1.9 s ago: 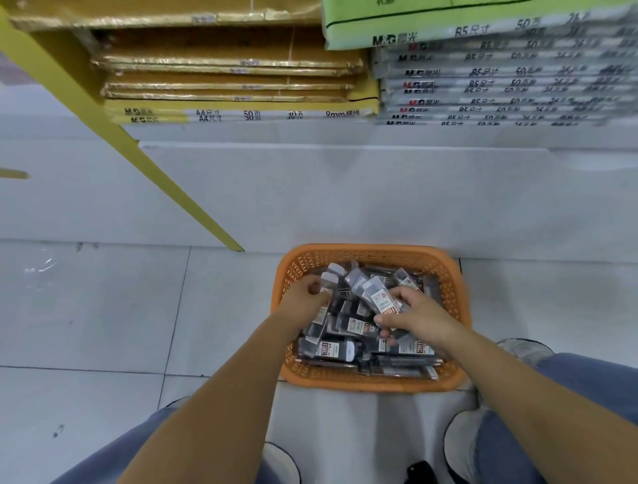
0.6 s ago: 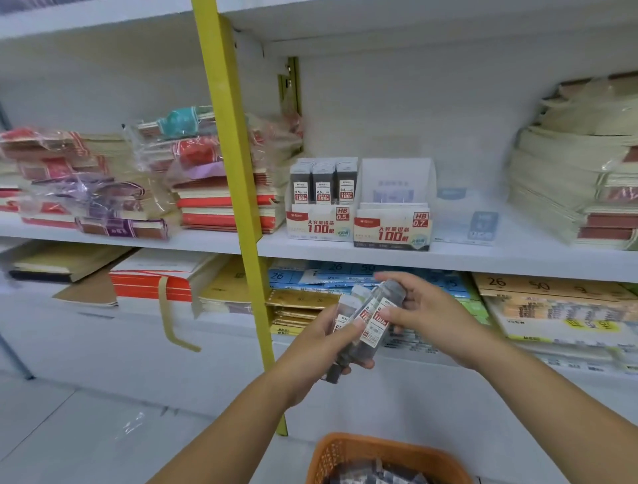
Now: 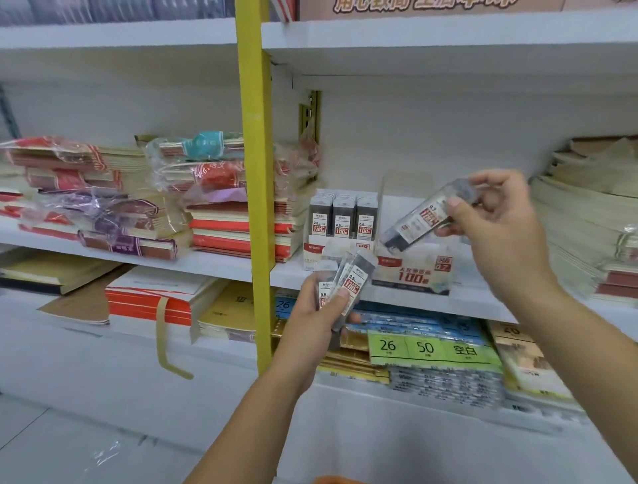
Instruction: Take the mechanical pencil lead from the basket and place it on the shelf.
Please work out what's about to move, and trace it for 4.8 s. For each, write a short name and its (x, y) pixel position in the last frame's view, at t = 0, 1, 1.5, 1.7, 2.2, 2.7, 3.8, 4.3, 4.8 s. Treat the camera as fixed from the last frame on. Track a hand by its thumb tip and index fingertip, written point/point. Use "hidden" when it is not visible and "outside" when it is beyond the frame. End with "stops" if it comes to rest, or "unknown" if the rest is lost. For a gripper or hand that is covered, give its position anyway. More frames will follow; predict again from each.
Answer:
grey-capped pencil lead case: (427, 217) (395, 220) (382, 222) stops
white-capped pencil lead case: (350, 284) (355, 257) (381, 182) (366, 203) (359, 223) (359, 223) hidden hidden hidden
white-capped pencil lead case: hidden (341, 249) (317, 258) (313, 256) (317, 257) (350, 211) hidden hidden hidden
white-capped pencil lead case: (325, 292) (324, 267) (296, 266) (293, 265) (295, 265) (306, 279) (317, 272) (381, 185) (365, 213)
white-capped pencil lead case: hidden (328, 231) (298, 233) (294, 231) (298, 230) (308, 234) (305, 245) (310, 268) (309, 266)
left hand: (345, 286)/(345, 271) (352, 264)/(348, 248) (314, 256)/(316, 248) (310, 254)/(312, 244) (316, 254)/(315, 245) (316, 263)/(324, 253) (327, 259)/(323, 241) (311, 263)/(317, 247) (309, 261)/(314, 245)
right hand: (448, 199)/(467, 184) (372, 215)/(369, 205) (394, 167)/(401, 148) (369, 193)/(369, 178) (368, 195)/(365, 188) (364, 195)/(366, 176) (340, 216)/(339, 215) (393, 158)/(405, 152) (363, 195)/(367, 182)

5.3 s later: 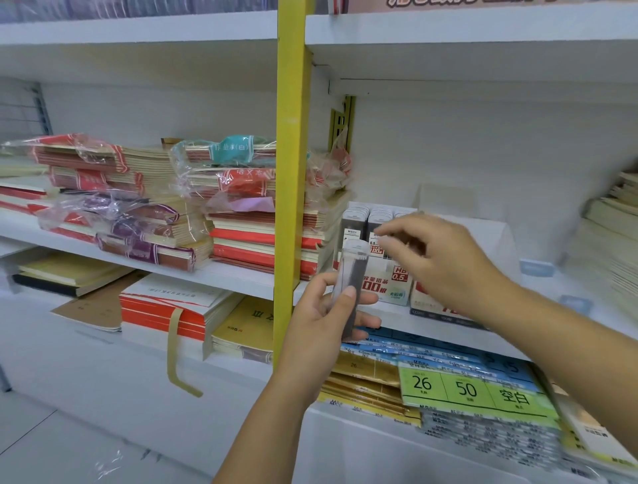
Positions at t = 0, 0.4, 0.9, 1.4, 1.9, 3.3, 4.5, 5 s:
white-capped pencil lead case: (350, 286) (368, 273) (364, 274) (354, 222) (349, 243) hidden hidden hidden
left hand: (351, 284)/(359, 274) (349, 287)/(366, 271) (361, 294)/(360, 271) (354, 294)/(333, 254) (350, 298)/(337, 260) outside outside outside
right hand: (381, 237)/(371, 231) (379, 253)/(366, 245) (380, 246)/(373, 227) (360, 198)/(359, 182) (354, 223)/(350, 202) outside outside outside

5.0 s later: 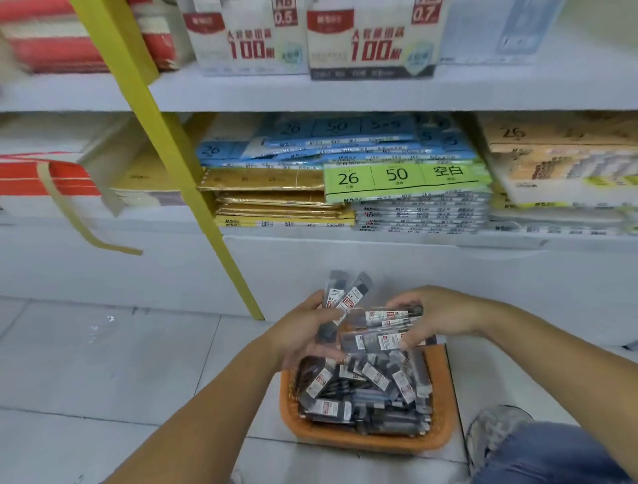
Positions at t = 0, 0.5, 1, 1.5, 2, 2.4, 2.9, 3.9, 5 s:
white-capped pencil lead case: hidden (380, 252) (358, 230) (366, 200) (389, 152) (369, 43) outside outside hidden
white-capped pencil lead case: hidden hidden hidden hidden (305, 186) (260, 144) (118, 69) (185, 49) hidden
white-capped pencil lead case: hidden hidden hidden hidden hidden hidden hidden outside (53, 12)
grey-capped pencil lead case: hidden hidden hidden hidden (311, 78) outside outside hidden outside
grey-capped pencil lead case: hidden hidden hidden hidden hidden hidden hidden (106, 14) (51, 0)
grey-capped pencil lead case: hidden hidden hidden hidden hidden hidden hidden (84, 34) (30, 27)
grey-capped pencil lead case: hidden hidden hidden hidden hidden hidden hidden (60, 46) (7, 43)
left hand: (344, 311)/(349, 299) (369, 277)/(361, 229) (358, 249)/(353, 216) (361, 250)/(341, 191) (326, 203)/(299, 168) (284, 160)/(249, 122) (143, 79)/(122, 49) (132, 38)/(146, 28) (95, 43)/(102, 25)
right hand: (401, 351)/(383, 317) (390, 270)/(381, 224) (368, 241)/(374, 187) (359, 199)/(371, 146) (418, 133)/(405, 118) outside outside outside outside

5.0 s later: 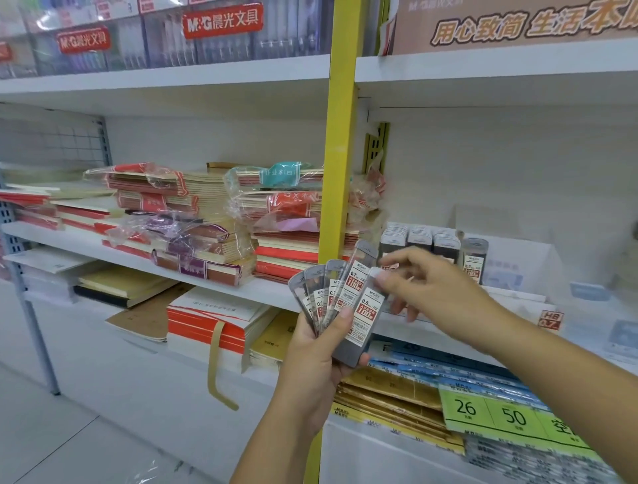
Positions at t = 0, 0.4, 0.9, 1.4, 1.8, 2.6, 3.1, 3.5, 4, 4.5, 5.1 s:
white-capped pencil lead case: (364, 316) (393, 295) (395, 254) (392, 260) stops
grey-capped pencil lead case: (351, 284) (365, 289) (354, 288) (370, 291) (502, 231) (482, 262) (507, 265) (507, 265) hidden hidden hidden
grey-capped pencil lead case: (334, 285) (341, 290) (333, 288) (346, 288) (403, 306) (416, 311) (433, 319) (500, 226) (477, 257) (473, 262) hidden
grey-capped pencil lead case: (318, 294) (325, 298) (317, 294) (330, 295) (384, 299) (398, 300) (412, 307) (402, 314) (405, 314) (412, 314) (440, 290)
grey-capped pencil lead case: (304, 299) (312, 303) (305, 299) (316, 298) (370, 299) (384, 301) (397, 307) (386, 304) (388, 305) (393, 309) (400, 318)
left hand: (355, 314)/(347, 294) (359, 321)/(351, 297) (351, 311)/(342, 291) (364, 315)/(358, 293) (410, 309)/(408, 298) (423, 314)/(419, 302) (438, 319)/(439, 309) (411, 312)/(418, 304) (411, 317)/(415, 304) (418, 318)/(421, 304) (418, 311)/(426, 300)
right hand: (376, 273)/(374, 267) (408, 270)/(407, 257) (400, 234)/(404, 213) (401, 244)/(388, 230) (515, 204)/(527, 187) (478, 249)/(470, 226) (439, 292)/(436, 276) (515, 206)/(518, 191) (480, 236)/(472, 222) (476, 251)/(473, 228) (452, 266)/(454, 245)

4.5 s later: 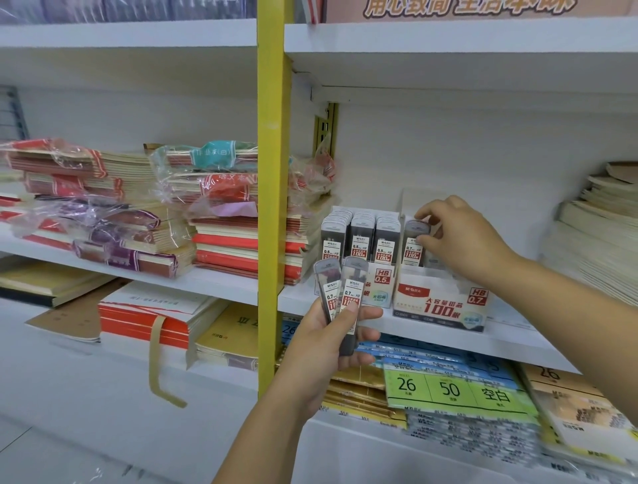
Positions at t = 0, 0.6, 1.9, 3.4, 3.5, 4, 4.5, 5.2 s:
grey-capped pencil lead case: (351, 297) (376, 272) (415, 245) stops
grey-capped pencil lead case: (331, 293) (336, 303) (358, 300) (440, 249) stops
left hand: (356, 301)/(361, 287) (354, 294)/(364, 283) (362, 299)/(371, 290) (418, 309)/(411, 257) (418, 309)/(411, 256) (400, 376)/(402, 340) outside outside
right hand: (416, 233)/(414, 211) (388, 248)/(389, 227) (429, 225)/(419, 216) (439, 224)/(439, 214) (438, 224)/(435, 216) (492, 295)/(478, 286) outside outside

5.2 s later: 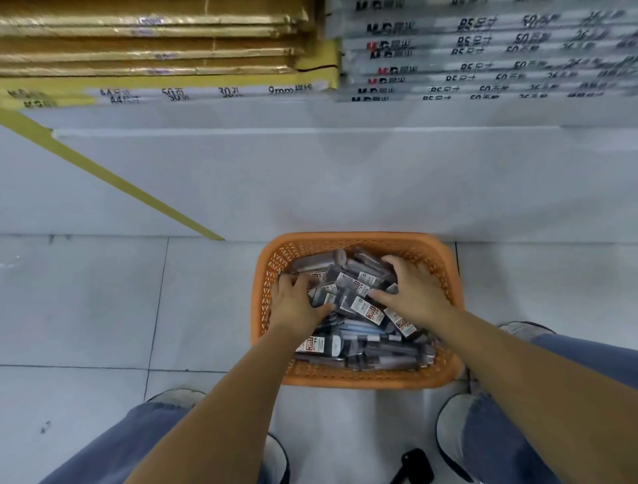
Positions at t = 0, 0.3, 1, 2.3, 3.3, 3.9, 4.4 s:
grey-capped pencil lead case: (373, 263) (371, 269) (376, 272) (343, 273) hidden hidden hidden
bunch of pencil lead cases: hidden (316, 292) (297, 285) (297, 289) (271, 86) hidden hidden
left hand: (332, 302)/(311, 278) (332, 306)/(315, 288) (307, 294)/(302, 284) (301, 289)/(295, 268) (334, 238)/(349, 75) unknown
right hand: (366, 292)/(382, 258) (374, 290)/(376, 267) (374, 281)/(372, 273) (352, 290)/(346, 281) unknown

